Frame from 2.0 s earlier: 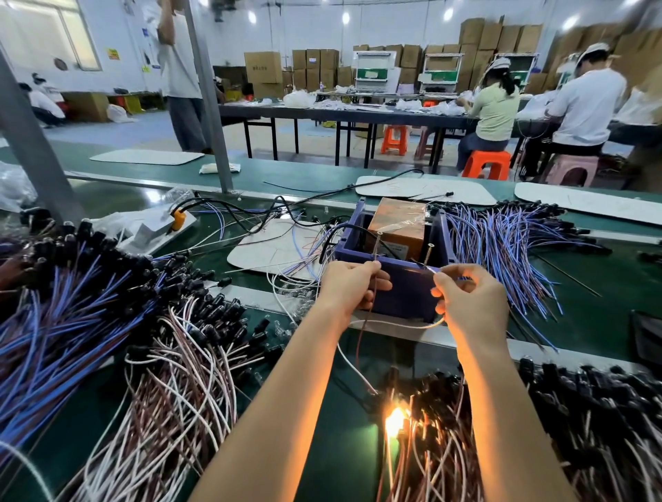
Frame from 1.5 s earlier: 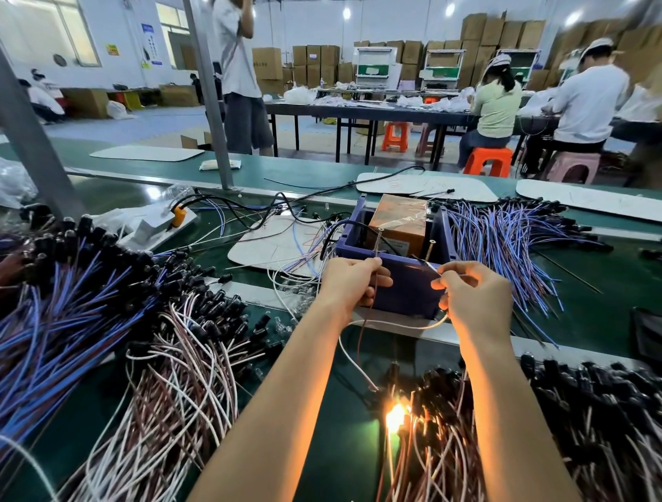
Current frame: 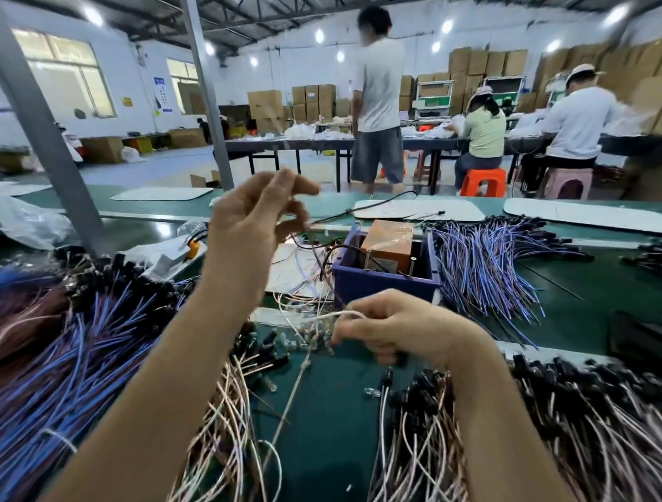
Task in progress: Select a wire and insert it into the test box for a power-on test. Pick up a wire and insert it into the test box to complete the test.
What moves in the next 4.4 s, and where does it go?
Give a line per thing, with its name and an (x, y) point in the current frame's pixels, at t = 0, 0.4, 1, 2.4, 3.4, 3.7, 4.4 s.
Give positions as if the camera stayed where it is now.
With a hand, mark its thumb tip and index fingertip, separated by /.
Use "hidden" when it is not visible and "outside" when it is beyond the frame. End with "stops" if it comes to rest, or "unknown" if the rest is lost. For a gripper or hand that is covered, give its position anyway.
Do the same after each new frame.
white and brown wire with black bulb socket: (329, 316) (405, 396) hidden hidden hidden hidden hidden
white and brown wire with black bulb socket: hidden hidden (247, 384) (426, 359) (422, 374) (419, 380) (409, 375)
right hand: (334, 328)/(335, 346) (419, 346)/(427, 350) (402, 349)/(400, 347) (414, 247)/(393, 246) (433, 307)/(423, 301) (437, 310)/(420, 294) (427, 307)/(415, 300)

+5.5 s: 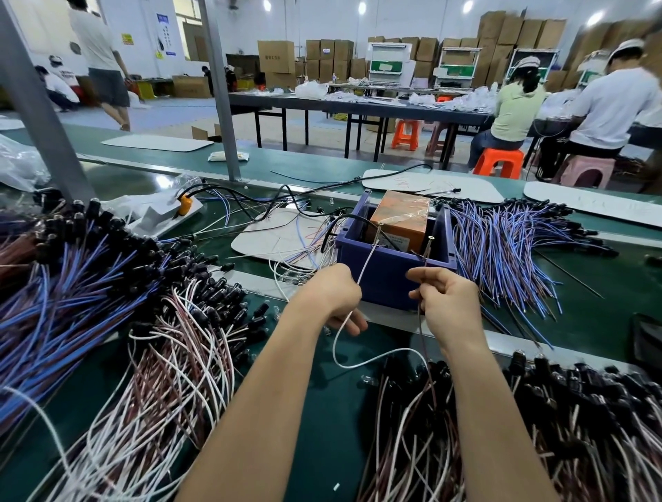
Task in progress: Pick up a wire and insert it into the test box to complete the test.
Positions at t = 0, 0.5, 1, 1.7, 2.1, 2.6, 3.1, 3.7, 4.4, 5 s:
white and brown wire with black bulb socket: (409, 352) (407, 352) (407, 350) (420, 338) (417, 340) (416, 340) (416, 337) (416, 337) (431, 262) (442, 480)
left hand: (344, 291)/(351, 299) (346, 293)/(351, 300) (343, 295)/(351, 302) (383, 213)/(392, 203) (358, 220)/(375, 238) (366, 242)/(373, 261) (363, 246)/(371, 262) (361, 250)/(373, 265) (363, 124)/(396, 171) outside/(409, 465)
right hand: (424, 286)/(407, 274) (422, 283)/(407, 270) (421, 285)/(406, 273) (423, 283)/(409, 273) (420, 282)/(408, 274) (417, 283)/(405, 273) (418, 282)/(406, 272) (417, 284)/(405, 273) (515, 205)/(542, 195) (456, 440)/(476, 438)

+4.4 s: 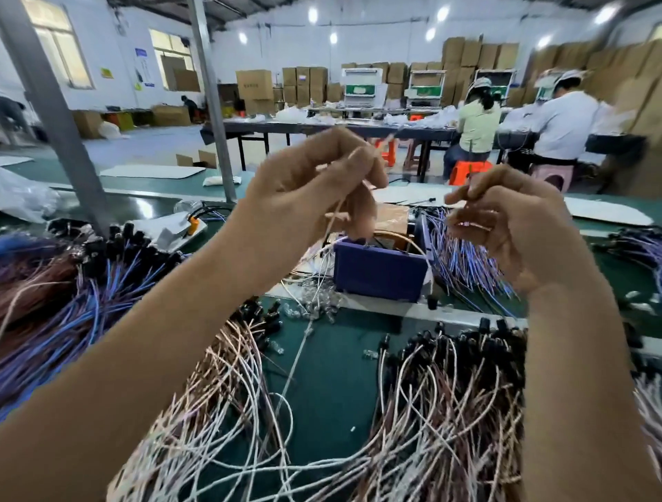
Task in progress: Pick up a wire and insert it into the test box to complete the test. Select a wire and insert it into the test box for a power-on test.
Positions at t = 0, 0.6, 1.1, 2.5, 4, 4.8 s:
white and brown wire with black bulb socket: (409, 241) (434, 417) hidden hidden hidden hidden
left hand: (367, 165)/(385, 187) (431, 434)/(408, 406) (415, 389)/(413, 349) (251, 322)/(252, 302) (378, 190)/(393, 200) (310, 218)/(327, 215)
right hand: (464, 206)/(473, 197) (443, 390)/(458, 388) (436, 338)/(440, 319) (384, 377)/(369, 355) (383, 216)/(369, 222) (411, 247)/(407, 251)

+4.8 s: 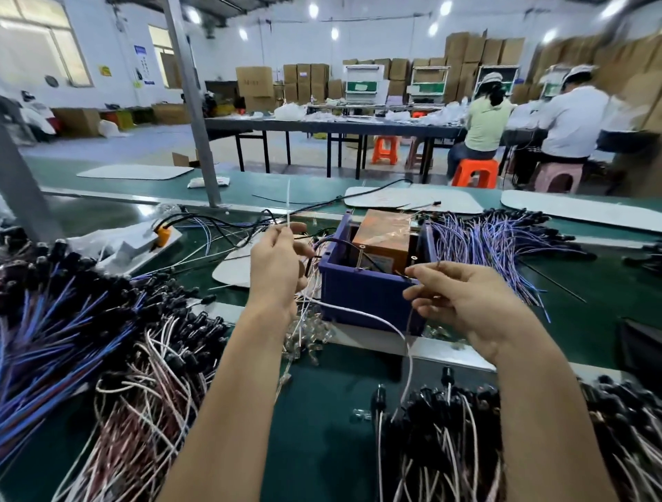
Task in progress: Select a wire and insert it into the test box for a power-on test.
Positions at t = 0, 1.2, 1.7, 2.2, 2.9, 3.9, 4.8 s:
white and brown wire with black bulb socket: (403, 336) (376, 354) stops
left hand: (285, 232)/(306, 229) (337, 275)/(352, 289) (340, 284)/(353, 298) (344, 292)/(355, 310) (345, 300)/(358, 313) (356, 270)/(368, 288) (356, 272)/(368, 291)
right hand: (412, 271)/(407, 276) (408, 296)/(390, 304) (406, 292)/(390, 303) stops

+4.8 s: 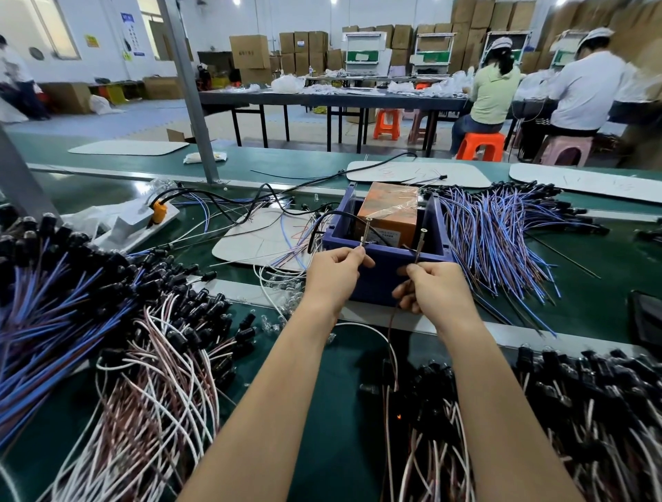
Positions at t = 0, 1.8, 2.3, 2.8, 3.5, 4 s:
white and brown wire with black bulb socket: (383, 334) hidden hidden hidden outside hidden

